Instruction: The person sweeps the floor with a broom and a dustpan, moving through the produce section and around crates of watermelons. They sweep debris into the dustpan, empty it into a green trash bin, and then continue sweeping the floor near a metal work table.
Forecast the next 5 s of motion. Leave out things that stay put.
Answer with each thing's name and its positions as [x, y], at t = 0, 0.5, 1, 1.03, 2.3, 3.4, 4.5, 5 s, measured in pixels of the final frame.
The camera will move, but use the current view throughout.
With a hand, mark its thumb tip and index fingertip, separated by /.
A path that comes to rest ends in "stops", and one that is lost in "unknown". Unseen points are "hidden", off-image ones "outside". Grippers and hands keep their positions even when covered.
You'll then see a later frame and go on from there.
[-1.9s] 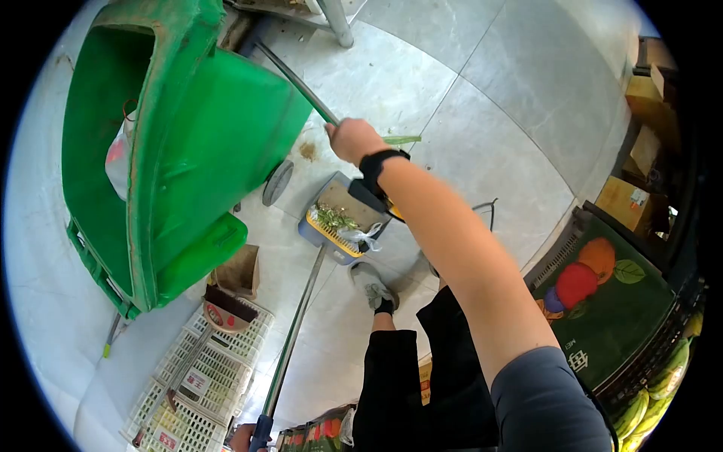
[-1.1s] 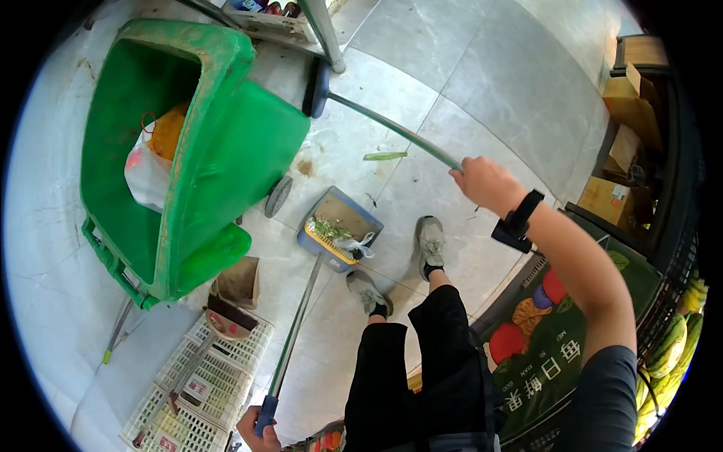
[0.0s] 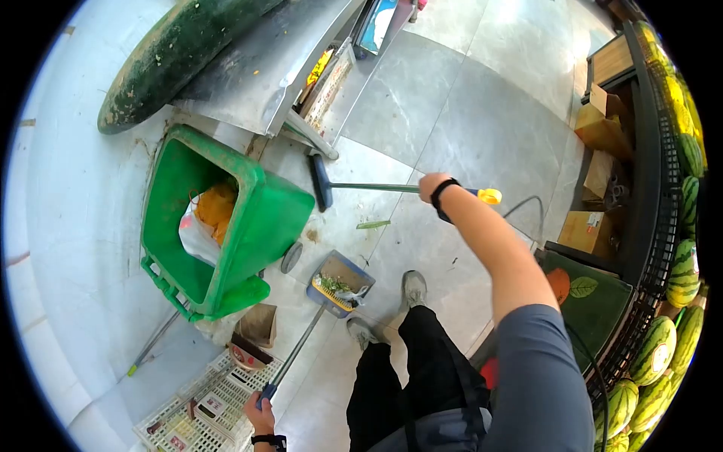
broom with green handle and blue head: [378, 186] [438, 252] [394, 259] [396, 266] [445, 331] [413, 288] [362, 354] [433, 349]
blue long-handled dustpan with yellow comb: [336, 290] [334, 301] [330, 319] [328, 322] [312, 340] [277, 336] [263, 356] [289, 353]
left hand: [265, 398]/[264, 398] [268, 399]/[263, 397] [272, 399]/[267, 399] [273, 400]/[267, 400] [254, 383]/[244, 384] [251, 381]/[241, 384] [249, 386]/[241, 385] [259, 391]/[251, 388]
right hand: [426, 193]/[429, 193] [487, 285]/[500, 284] [420, 303]/[429, 305] [423, 310]/[432, 313] [447, 370]/[449, 369] [420, 336]/[423, 334] [390, 398]/[395, 394] [458, 385]/[466, 385]

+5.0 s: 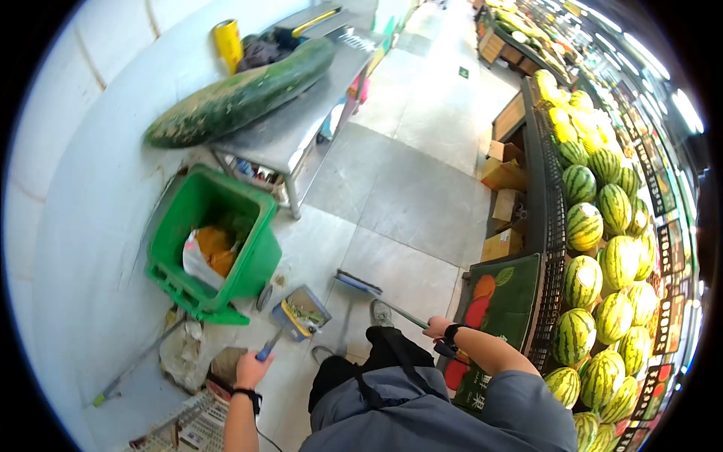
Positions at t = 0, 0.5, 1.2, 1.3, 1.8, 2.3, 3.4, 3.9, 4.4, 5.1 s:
broom with green handle and blue head: [398, 310] [467, 290] [472, 221] [468, 196] [408, 115] [368, 107] [367, 124] [372, 156] [380, 124] [385, 115]
blue long-handled dustpan with yellow comb: [298, 318] [361, 277] [382, 171] [379, 164] [359, 147] [350, 142] [340, 154] [345, 167] [351, 184] [356, 166]
left hand: [273, 357]/[262, 362] [323, 333]/[315, 345] [361, 196]/[355, 206] [359, 186]/[353, 196] [362, 176]/[361, 188] [369, 167]/[372, 178] [364, 173]/[366, 185] [366, 166]/[371, 186] [368, 181]/[373, 179] [458, 169]/[456, 165]
right hand: [425, 332]/[431, 333] [463, 318]/[464, 321] [485, 242]/[489, 252] [483, 214]/[488, 223] [429, 124]/[432, 128] [389, 113]/[391, 115] [391, 125]/[394, 124] [395, 137]/[398, 136] [409, 111]/[408, 112] [404, 105]/[405, 101]

